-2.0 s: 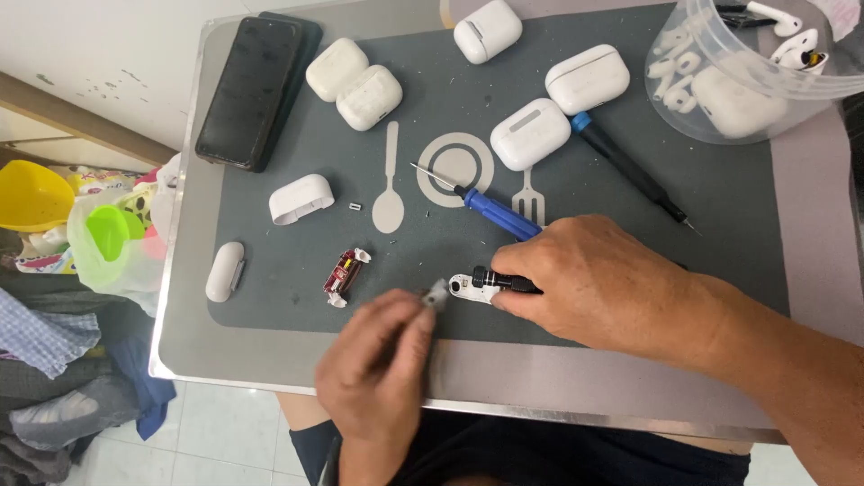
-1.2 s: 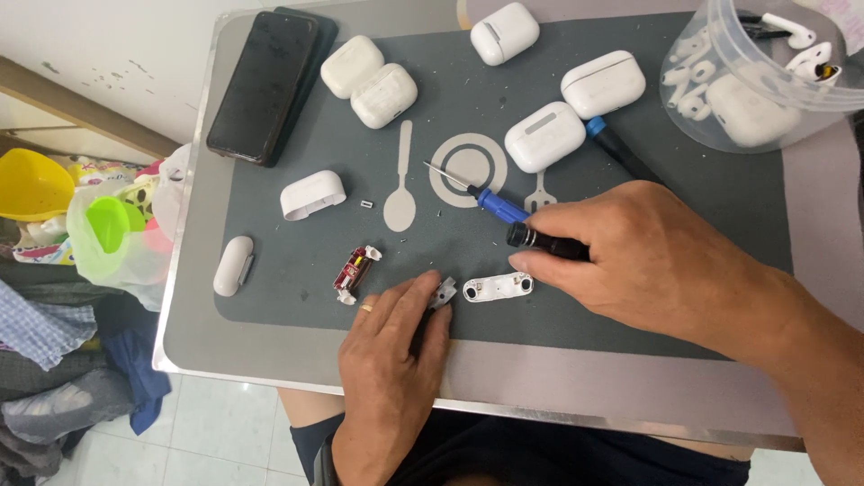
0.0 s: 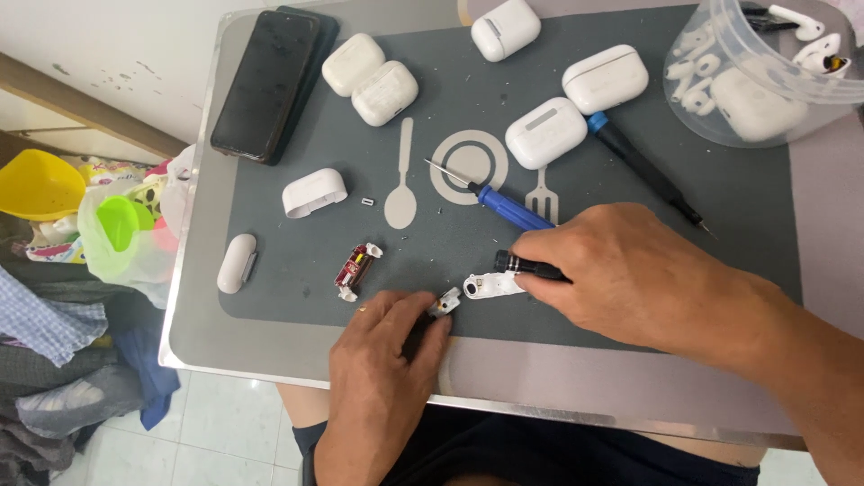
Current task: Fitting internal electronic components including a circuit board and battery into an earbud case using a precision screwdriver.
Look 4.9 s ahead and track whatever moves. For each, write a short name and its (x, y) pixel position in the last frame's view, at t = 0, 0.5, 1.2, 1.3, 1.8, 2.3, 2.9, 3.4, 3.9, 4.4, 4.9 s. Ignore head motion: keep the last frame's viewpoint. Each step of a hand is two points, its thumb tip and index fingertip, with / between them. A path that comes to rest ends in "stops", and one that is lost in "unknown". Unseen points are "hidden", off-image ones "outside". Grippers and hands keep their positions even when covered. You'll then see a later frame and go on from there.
small grey component with flex cable: (444, 304) (486, 321) (501, 285) (500, 284) (506, 282) (504, 282) (513, 283) (430, 292) (438, 313) (451, 317) (500, 295)
left hand: (442, 318)/(434, 299) (485, 337)/(473, 325) (500, 299)/(491, 279) (499, 296)/(487, 279) (492, 294)/(495, 289) (496, 301)/(492, 288) (495, 293)/(495, 290) (427, 311)/(428, 307) (429, 338)/(434, 295) (446, 327)/(443, 305) (483, 287)/(483, 284)

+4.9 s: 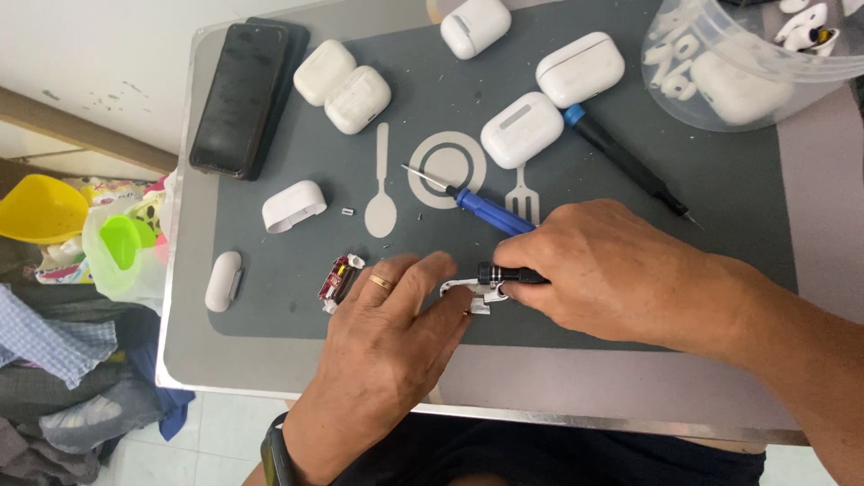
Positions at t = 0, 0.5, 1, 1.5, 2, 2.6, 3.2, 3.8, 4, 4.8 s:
black precision screwdriver with silver rings: (514, 274) (511, 277) (514, 277) (514, 278) (517, 273) (514, 260) (509, 227) (516, 230) (520, 227) (527, 220)
white oval earbud case insert: (474, 289) (491, 287) (481, 285) (474, 286) (481, 292) (475, 291) (450, 290) (446, 265) stops
small grey component with flex cable: (478, 304) (492, 293) (492, 292) (487, 293) (476, 295) (468, 283) (444, 277) (440, 257) (436, 256) (435, 251)
left hand: (461, 296)/(460, 293) (475, 286)/(469, 291) (462, 298)/(475, 288) (469, 306)/(472, 283) (476, 301)/(470, 269) (456, 308)/(459, 286) (444, 313)/(439, 272) (451, 279)/(425, 271) (440, 278)/(411, 268) (430, 280)/(412, 266)
right hand: (511, 289)/(555, 291) (511, 283)/(561, 287) (507, 285)/(561, 290) (507, 286)/(562, 291) (512, 283)/(557, 287) (487, 300)/(482, 299) (456, 264)/(462, 276) (459, 260)/(471, 266) (458, 261)/(465, 267) (463, 255)/(479, 257)

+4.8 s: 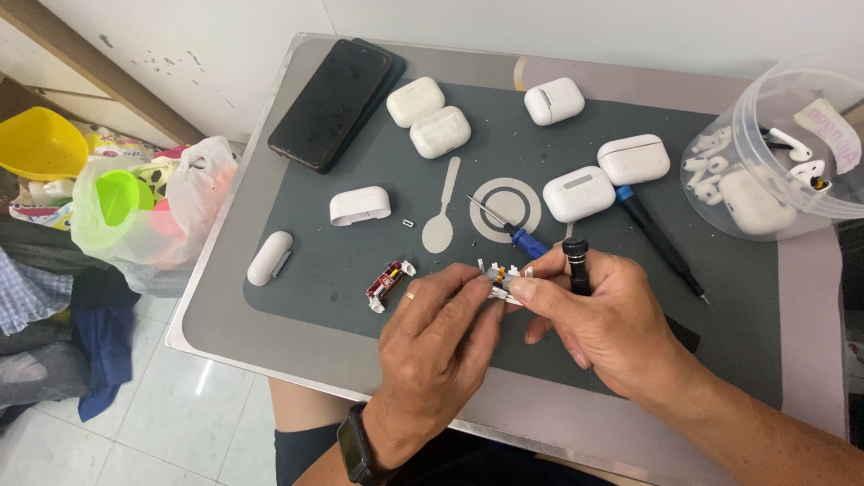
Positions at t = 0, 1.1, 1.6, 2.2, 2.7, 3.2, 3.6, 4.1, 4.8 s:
black precision screwdriver with silver rings: (578, 269) (573, 264) (562, 272) (569, 269) (568, 279) (563, 282) (561, 288) stops
white oval earbud case insert: (504, 288) (508, 297) (509, 306) (493, 298) (493, 303) (483, 301) (484, 304) (501, 338) (501, 318)
small grey component with flex cable: (498, 275) (501, 282) (499, 296) (492, 295) (494, 309) (490, 307) (490, 310) (498, 342) (498, 320)
left hand: (498, 298)/(488, 282) (487, 292)/(486, 283) (483, 314)/(494, 303) (487, 335)/(471, 276) (483, 328)/(478, 323) (473, 314)/(473, 303) (477, 317)/(473, 297) (510, 356)/(491, 312) (488, 352)/(479, 334)
right hand: (516, 285)/(525, 291) (517, 282)/(531, 311) (511, 293)/(517, 311) (513, 295)/(511, 297) (526, 298)/(489, 280) (516, 299)/(485, 275) (500, 320)/(489, 297) (516, 330)/(508, 323) (520, 317)/(507, 309)

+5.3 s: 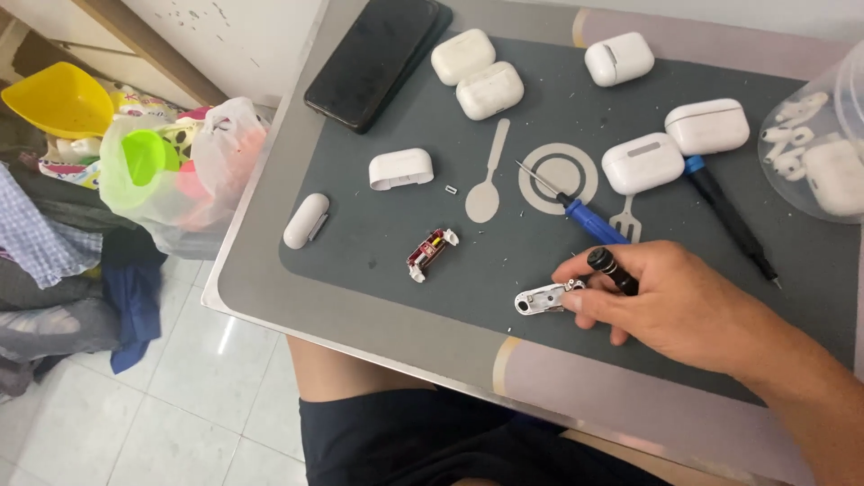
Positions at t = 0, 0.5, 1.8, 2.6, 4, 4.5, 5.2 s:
black precision screwdriver with silver rings: (616, 273) (607, 275) (592, 302) (587, 315) (607, 262) (606, 271) (622, 282)
white oval earbud case insert: (548, 297) (543, 297) (539, 295) (532, 304) (524, 294) (522, 285) (552, 304)
small grey component with flex cable: (548, 300) (543, 300) (535, 297) (531, 305) (525, 296) (525, 295) (545, 317)
right hand: (567, 297)/(547, 290) (562, 297)/(545, 289) (560, 326)/(608, 338) (559, 325)/(549, 309) (555, 285)/(532, 270) (547, 289)/(532, 261) (578, 311)/(551, 287)

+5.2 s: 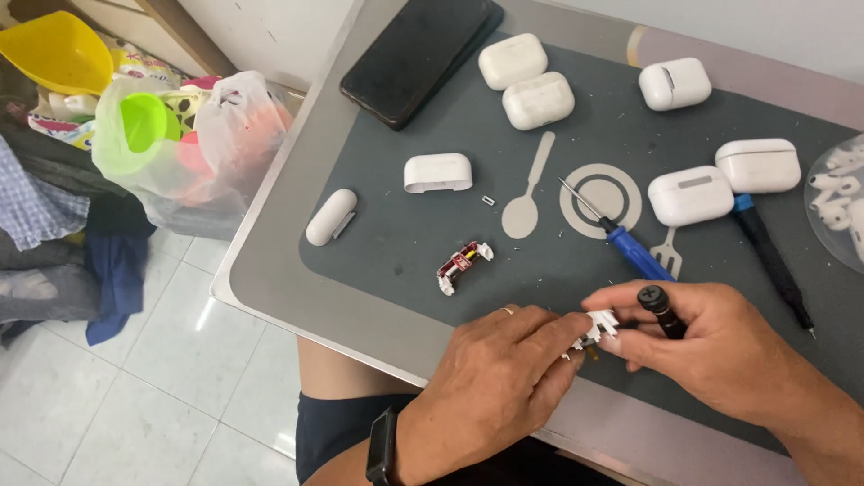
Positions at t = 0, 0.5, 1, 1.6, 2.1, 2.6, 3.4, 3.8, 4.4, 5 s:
black precision screwdriver with silver rings: (664, 313) (663, 316) (814, 261) (598, 246) (592, 247) (593, 249) (688, 305) (666, 313) (697, 299) (707, 322)
white oval earbud case insert: (594, 331) (593, 332) (595, 340) (586, 337) (584, 339) (577, 336) (558, 315) (560, 311) (550, 314) (550, 314)
small grey component with flex cable: (585, 343) (586, 344) (592, 348) (584, 345) (582, 347) (575, 343) (555, 319) (563, 314) (552, 316) (552, 316)
left hand: (578, 354)/(587, 321) (571, 352)/(581, 317) (576, 360)/(582, 337) (583, 357)/(581, 332) (583, 358)/(583, 334) (585, 359)/(585, 332) (591, 345)/(575, 302) (581, 330)/(566, 322) (543, 324)/(538, 306) (512, 321)/(512, 306)
right hand: (614, 338)/(585, 309) (601, 339)/(585, 300) outside/(792, 197) (596, 239)/(580, 240) (586, 240)/(576, 239) (589, 244)/(577, 242) (719, 289)/(681, 297) (696, 300)/(660, 305) (726, 299)/(694, 289) (666, 331)/(696, 270)

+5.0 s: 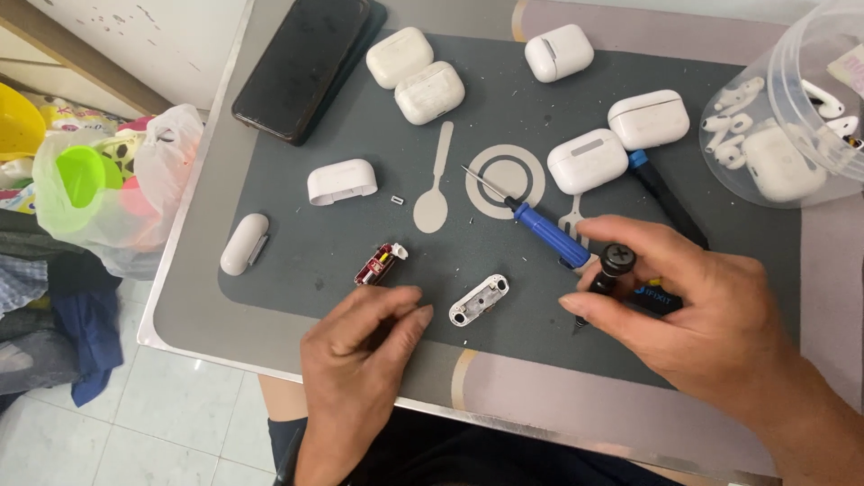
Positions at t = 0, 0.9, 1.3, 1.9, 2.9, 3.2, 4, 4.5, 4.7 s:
black precision screwdriver with silver rings: (603, 283) (569, 307) (547, 319) (523, 323) (525, 328) (525, 319) (505, 304) (520, 304) (596, 292)
left hand: (428, 315)/(423, 301) (410, 311)/(424, 297) (400, 313)/(415, 283) (398, 314)/(403, 292) (409, 318)/(415, 294) (414, 328)/(423, 304) (390, 308)/(412, 288) (382, 302)/(407, 283) (395, 326)/(391, 307)
right hand: (572, 298)/(585, 234) (593, 301)/(601, 263) (573, 319)/(582, 267) (546, 324)/(550, 274) (553, 324)/(533, 273) (536, 311)/(530, 249) (500, 301)/(493, 233) (517, 298)/(517, 226) (577, 285)/(590, 199)

